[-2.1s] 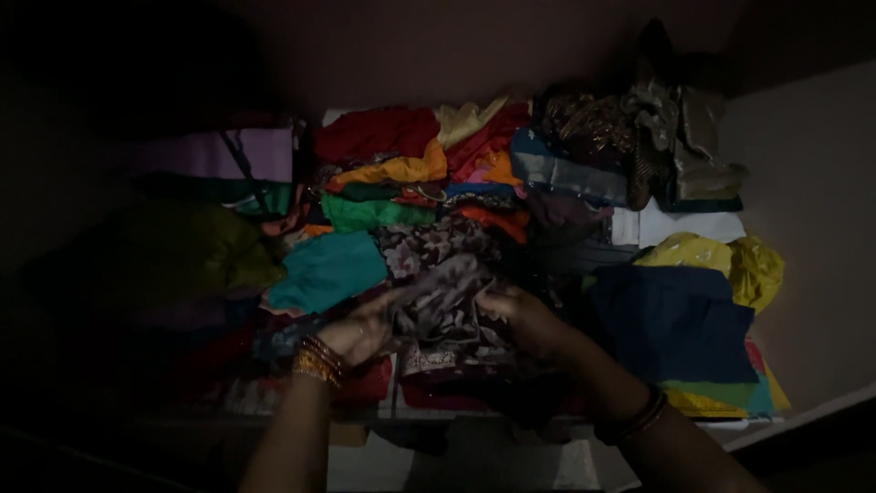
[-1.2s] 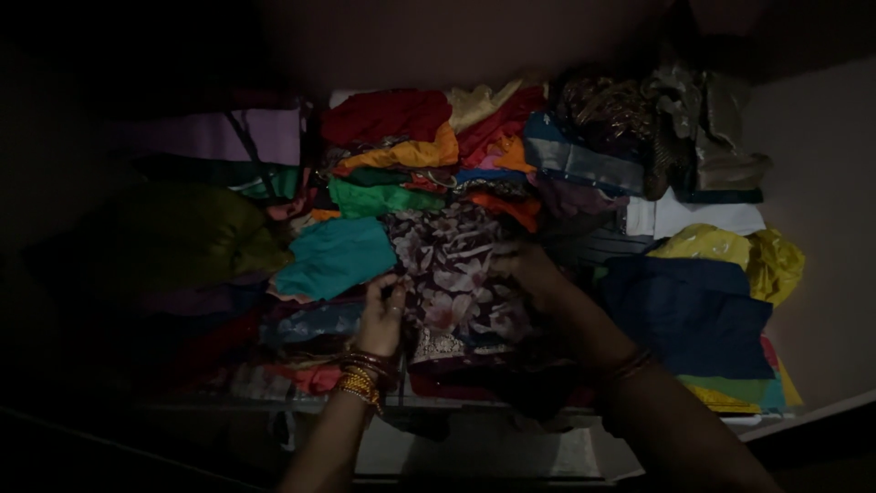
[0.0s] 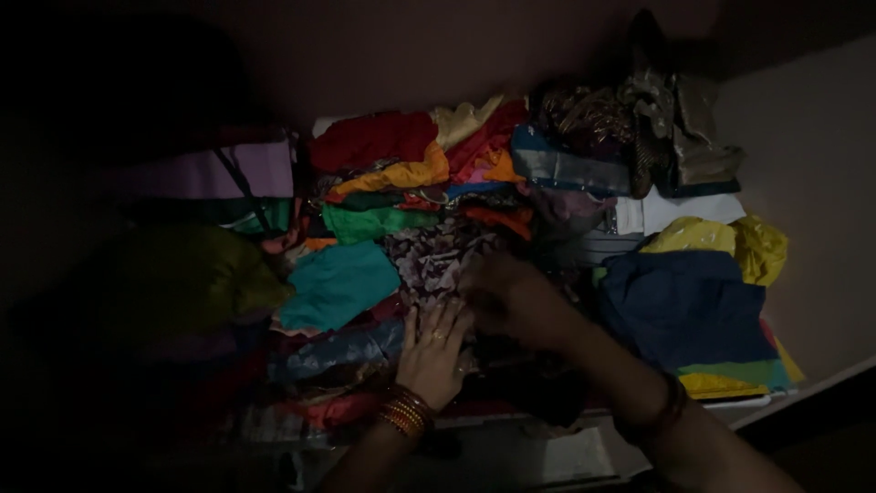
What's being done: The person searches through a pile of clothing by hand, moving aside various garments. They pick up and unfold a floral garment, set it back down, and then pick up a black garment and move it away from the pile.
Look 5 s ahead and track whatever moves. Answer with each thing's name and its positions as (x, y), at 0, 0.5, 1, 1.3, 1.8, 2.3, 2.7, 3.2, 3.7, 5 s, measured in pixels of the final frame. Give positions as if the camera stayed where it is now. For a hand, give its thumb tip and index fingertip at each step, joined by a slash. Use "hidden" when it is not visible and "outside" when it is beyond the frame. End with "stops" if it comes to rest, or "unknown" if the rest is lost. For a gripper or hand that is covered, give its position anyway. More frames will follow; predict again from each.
purple floral garment: (441, 267) (452, 271) (455, 280) (454, 287) (467, 290) (467, 280) (459, 284) (475, 273) (459, 247) (715, 253)
left hand: (463, 353)/(461, 313) (444, 333)/(436, 294) (461, 369)/(463, 306) (456, 369)/(478, 324) (442, 302)/(446, 311) (438, 285)/(433, 311) (428, 289)/(410, 292) (425, 288)/(401, 284) (362, 269)/(389, 266) (667, 263)/(660, 251)
right hand: (474, 316)/(467, 272) (500, 343)/(474, 300) (511, 338)/(493, 333) (511, 352)/(491, 334) (529, 253)/(494, 272) (493, 279)/(497, 263) (486, 251)/(496, 243) (456, 347)/(447, 282) (491, 259)/(482, 264) (791, 257)/(772, 255)

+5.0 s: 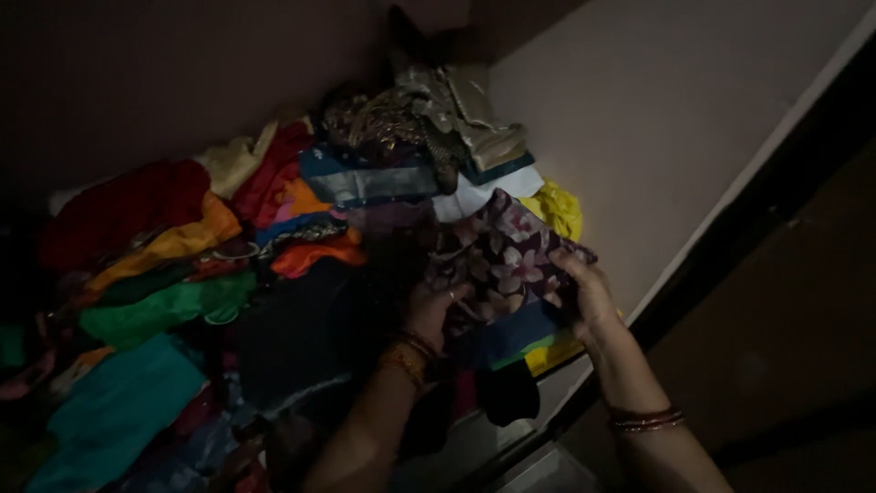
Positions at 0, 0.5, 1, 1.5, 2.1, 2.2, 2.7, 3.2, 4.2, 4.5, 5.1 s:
purple floral garment: (504, 263) (509, 278) (518, 266) (496, 262) (487, 257) (482, 261) (482, 287) (489, 295) (490, 300) (488, 295) (509, 278)
left hand: (465, 283)/(464, 268) (471, 288)/(459, 288) (461, 273)/(430, 251) (490, 289)/(484, 258) (483, 291)/(445, 243) (484, 279)/(460, 239) (492, 315)/(468, 274) (495, 337)/(475, 312) (522, 365)/(512, 325) (519, 362)/(509, 326) (344, 377)/(305, 311)
right hand: (558, 257)/(548, 254) (567, 279)/(568, 282) (498, 296)/(494, 261) (494, 292)/(499, 257) (488, 271)/(511, 228) (486, 271)/(502, 228) (487, 286)/(508, 240) (520, 250)/(529, 228) (498, 251)/(499, 227) (491, 307)/(474, 282) (379, 348)/(369, 294)

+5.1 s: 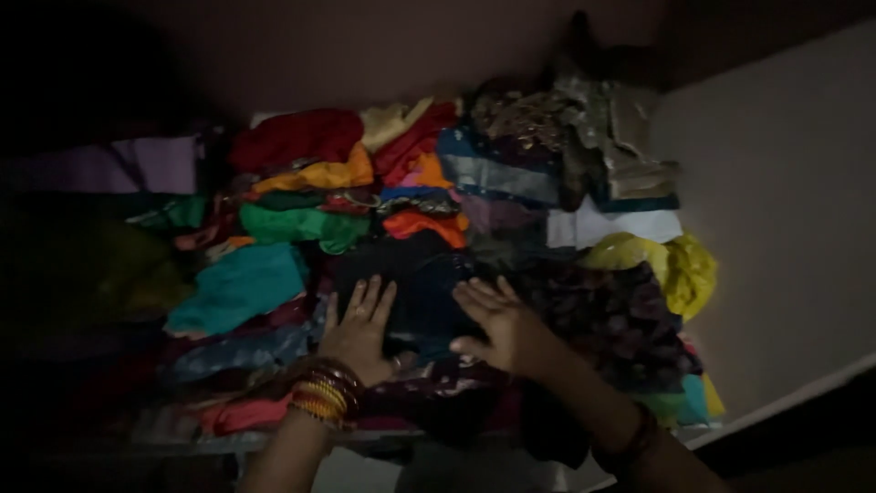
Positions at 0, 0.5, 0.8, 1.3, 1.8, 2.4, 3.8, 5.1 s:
dark teal garment with silver trim: (431, 356) (431, 356) (431, 356) (431, 356) (431, 356) (474, 346) (543, 290) (437, 287)
dark grey striped garment: (413, 288) (402, 269) (406, 258) (439, 204) (443, 268) (447, 253) (414, 273) hidden
shiny silver garment: hidden (427, 314) (427, 314) (427, 314) (427, 314) (483, 300) hidden hidden
left hand: (414, 356)/(397, 282) (414, 305)/(409, 281) (409, 302)/(419, 273) (427, 240)/(432, 211) (433, 336)/(444, 285) (430, 300)/(440, 263) (451, 348)/(453, 309) (431, 362)/(437, 338)
right hand: (456, 342)/(461, 287) (444, 309)/(437, 260) (450, 304)/(435, 248) (470, 317)/(468, 298) (476, 337)/(480, 328) (468, 380)/(456, 334) (572, 230)/(569, 221) (429, 338)/(424, 300)

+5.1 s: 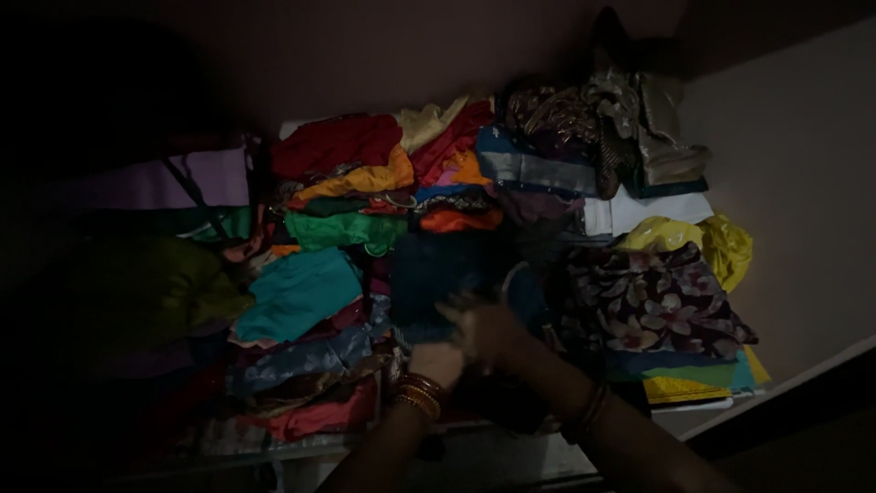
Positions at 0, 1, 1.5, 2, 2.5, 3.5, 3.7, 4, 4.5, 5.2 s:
dark teal garment with silver trim: (458, 281) (464, 249) (438, 249) (466, 161) (505, 130) (544, 63) (532, 65) (511, 95) (500, 122) (527, 100)
dark grey striped garment: hidden hidden hidden (446, 178) (466, 151) (522, 74) (514, 80) (505, 113) (486, 135) (436, 243)
shiny silver garment: hidden (448, 285) (421, 295) (449, 236) (471, 213) (481, 132) (476, 158) (480, 194) (469, 219) (470, 183)
maroon dotted garment with metallic border: (460, 362) (460, 362) (460, 362) (460, 362) (471, 308) (435, 231) (406, 265) (433, 329) (439, 343) (441, 333)
left hand: (456, 355)/(460, 331) (436, 354)/(424, 341) (465, 397)/(442, 353) (457, 346)/(456, 328) (443, 304)/(436, 256) (412, 226)/(427, 191) (433, 279)/(437, 267) (459, 389)/(450, 367) (448, 343)/(409, 310) (430, 301)/(411, 302)
right hand: (452, 332)/(444, 294) (480, 289)/(480, 262) (468, 287)/(452, 249) (498, 212)/(503, 199) (515, 190)/(523, 179) (557, 132)/(559, 124) (555, 136)/(555, 117) (544, 157)/(550, 127) (532, 180)/(539, 155) (544, 147)/(555, 150)

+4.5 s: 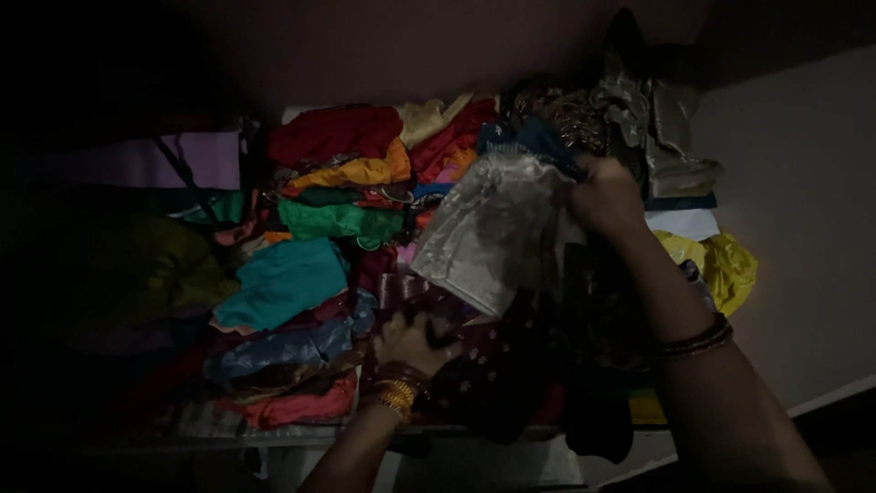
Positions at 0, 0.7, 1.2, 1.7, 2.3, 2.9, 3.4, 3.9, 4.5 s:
dark teal garment with silver trim: (531, 137) (562, 116) (464, 285) (473, 275) (471, 307) (468, 307) (457, 324) (452, 320) (450, 291)
dark grey striped garment: (513, 149) (455, 252) (419, 317) (442, 299) (404, 345) hidden hidden hidden (396, 320)
shiny silver garment: (493, 230) (497, 194) (425, 336) (443, 315) (420, 377) hidden hidden hidden (398, 333)
maroon dotted garment with metallic border: (458, 349) (457, 341) (449, 379) (455, 367) (433, 406) stops
left hand: (460, 352)/(423, 317) (443, 310)/(425, 310) (435, 304)/(433, 309) (456, 340)/(439, 345) (427, 286)/(428, 295) (417, 290)/(417, 263) (380, 336)/(385, 319) (384, 399)/(409, 375) (386, 422)/(398, 415)
right hand: (556, 197)/(564, 172) (570, 164)/(581, 169) (471, 342)/(462, 303) (488, 330)/(487, 297) (477, 382)/(463, 353) (446, 356)/(437, 329) (433, 332)/(443, 304) (416, 434)/(409, 343) (436, 342)/(432, 301)

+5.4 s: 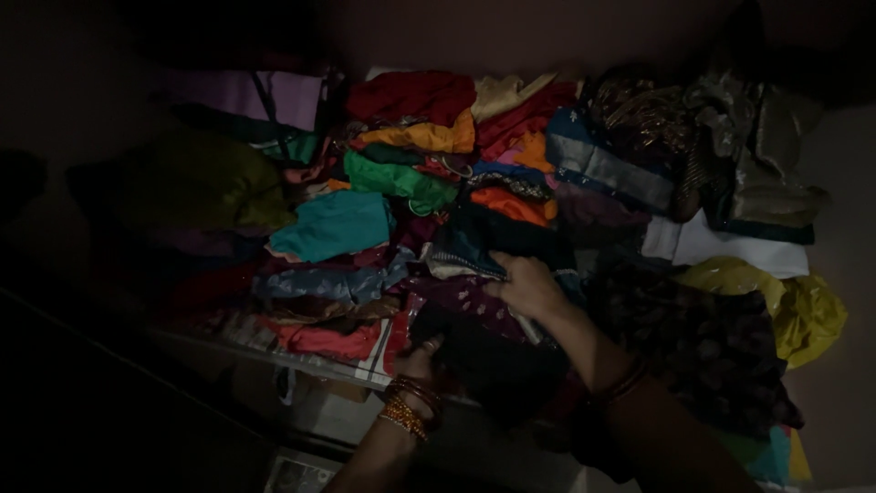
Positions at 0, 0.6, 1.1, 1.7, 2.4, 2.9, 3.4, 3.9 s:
dark teal garment with silver trim: (509, 244) (508, 247) (509, 250) (506, 257) (504, 252) (503, 249) (514, 258) (528, 195)
shiny silver garment: (449, 270) (445, 274) (447, 277) (440, 286) (438, 288) (442, 279) (448, 292) (502, 224)
maroon dotted garment with metallic border: (468, 301) (456, 307) (457, 311) (446, 314) (443, 312) (445, 302) (453, 316) (495, 252)
black garment: (490, 359) (502, 377) (502, 377) (502, 377) (482, 359) (485, 346) (497, 360) (520, 314)
left hand: (442, 337)/(443, 343) (450, 342)/(441, 336) (460, 338)/(451, 335) (453, 333)/(447, 329) (466, 360)/(462, 364) (476, 330)/(491, 335) (487, 335)/(493, 340) (502, 293)/(518, 293)
right hand: (488, 289)/(491, 252) (485, 294)/(489, 255) (488, 297)/(495, 259) (478, 336)/(479, 260) (473, 318)/(484, 260) (486, 305)/(488, 263) (501, 317)/(490, 269) (555, 259)/(552, 225)

